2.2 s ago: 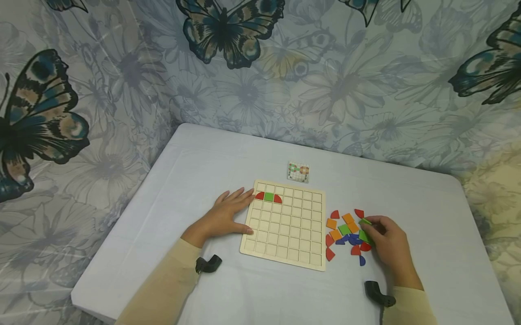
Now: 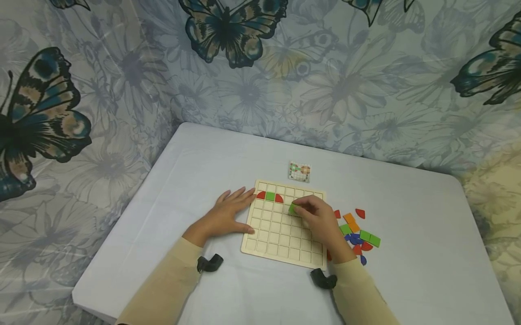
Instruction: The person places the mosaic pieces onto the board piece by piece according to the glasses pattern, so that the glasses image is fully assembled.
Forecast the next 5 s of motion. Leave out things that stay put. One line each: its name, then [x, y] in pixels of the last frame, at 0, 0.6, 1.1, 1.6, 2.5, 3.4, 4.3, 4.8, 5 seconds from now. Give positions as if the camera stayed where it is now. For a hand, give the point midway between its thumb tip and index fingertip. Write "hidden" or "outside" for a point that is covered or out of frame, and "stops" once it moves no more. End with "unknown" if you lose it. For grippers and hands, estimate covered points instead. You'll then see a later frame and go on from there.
green square tile: [293, 209] [279, 204] stops
right hand: [301, 206] [287, 202] [286, 204] [288, 200] [345, 191] [409, 214] [383, 227] [380, 234] [381, 235]

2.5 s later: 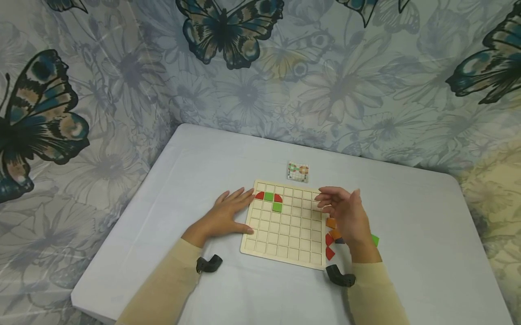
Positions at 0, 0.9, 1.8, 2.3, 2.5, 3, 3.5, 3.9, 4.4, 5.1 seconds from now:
green square tile: [375, 240] [375, 240] [375, 240] [373, 238] [374, 238] [376, 237] [378, 233] [368, 228] [342, 222] [300, 214]
right hand: [343, 191] [406, 213] [381, 226] [378, 234] [379, 234] [386, 238] [389, 231] [380, 223] [353, 218] [309, 211]

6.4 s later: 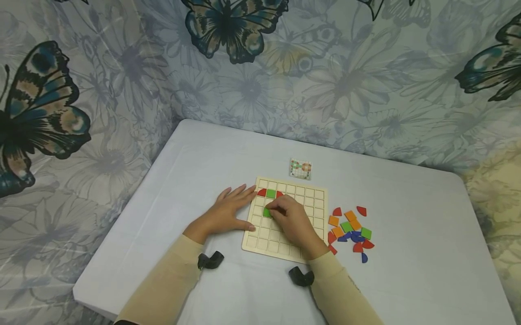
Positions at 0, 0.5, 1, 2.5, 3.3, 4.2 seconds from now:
right hand: [275, 211] [277, 205] [321, 195] [398, 219] [375, 227] [378, 229]

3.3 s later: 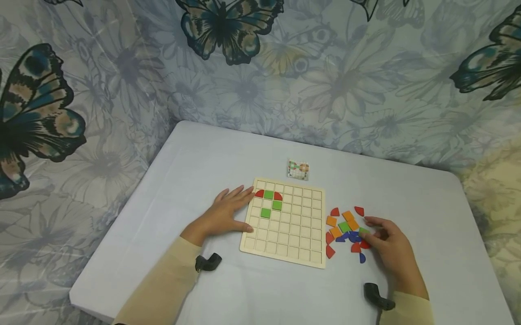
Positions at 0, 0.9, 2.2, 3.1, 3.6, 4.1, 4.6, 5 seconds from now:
green square tile: [364, 232] [369, 229] [357, 219] [295, 209] [273, 204] [260, 200] stops
right hand: [372, 226] [375, 228] [365, 215] [305, 207] [281, 201] [267, 196] [263, 199] [263, 193]

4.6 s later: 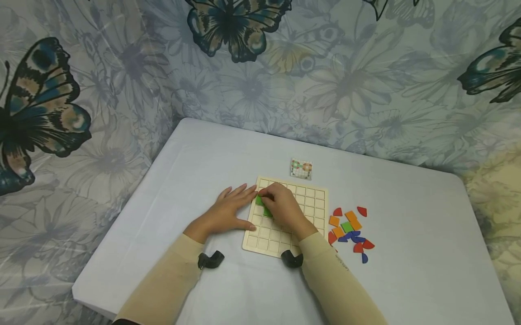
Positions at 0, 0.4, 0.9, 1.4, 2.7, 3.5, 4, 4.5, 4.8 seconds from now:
red quarter-circle tile: [362, 211] [362, 211] [362, 211] [362, 211] [362, 211] [364, 209] [374, 207] [364, 205] [351, 205]
right hand: [266, 198] [266, 192] [299, 172] [350, 175] [409, 198] [374, 211] [380, 209] [369, 205] [354, 202]

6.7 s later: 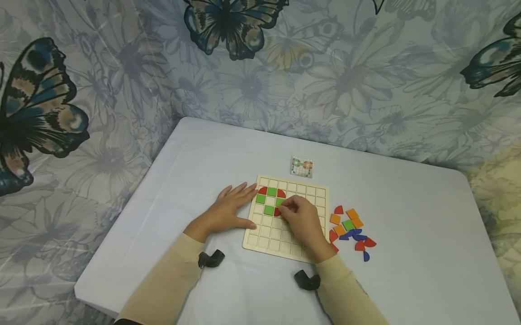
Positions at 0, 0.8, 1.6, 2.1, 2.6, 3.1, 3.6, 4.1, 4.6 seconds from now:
right hand: [287, 208] [289, 203] [323, 188] [367, 190] [396, 202] [397, 200] [362, 194] [348, 208] [349, 210]

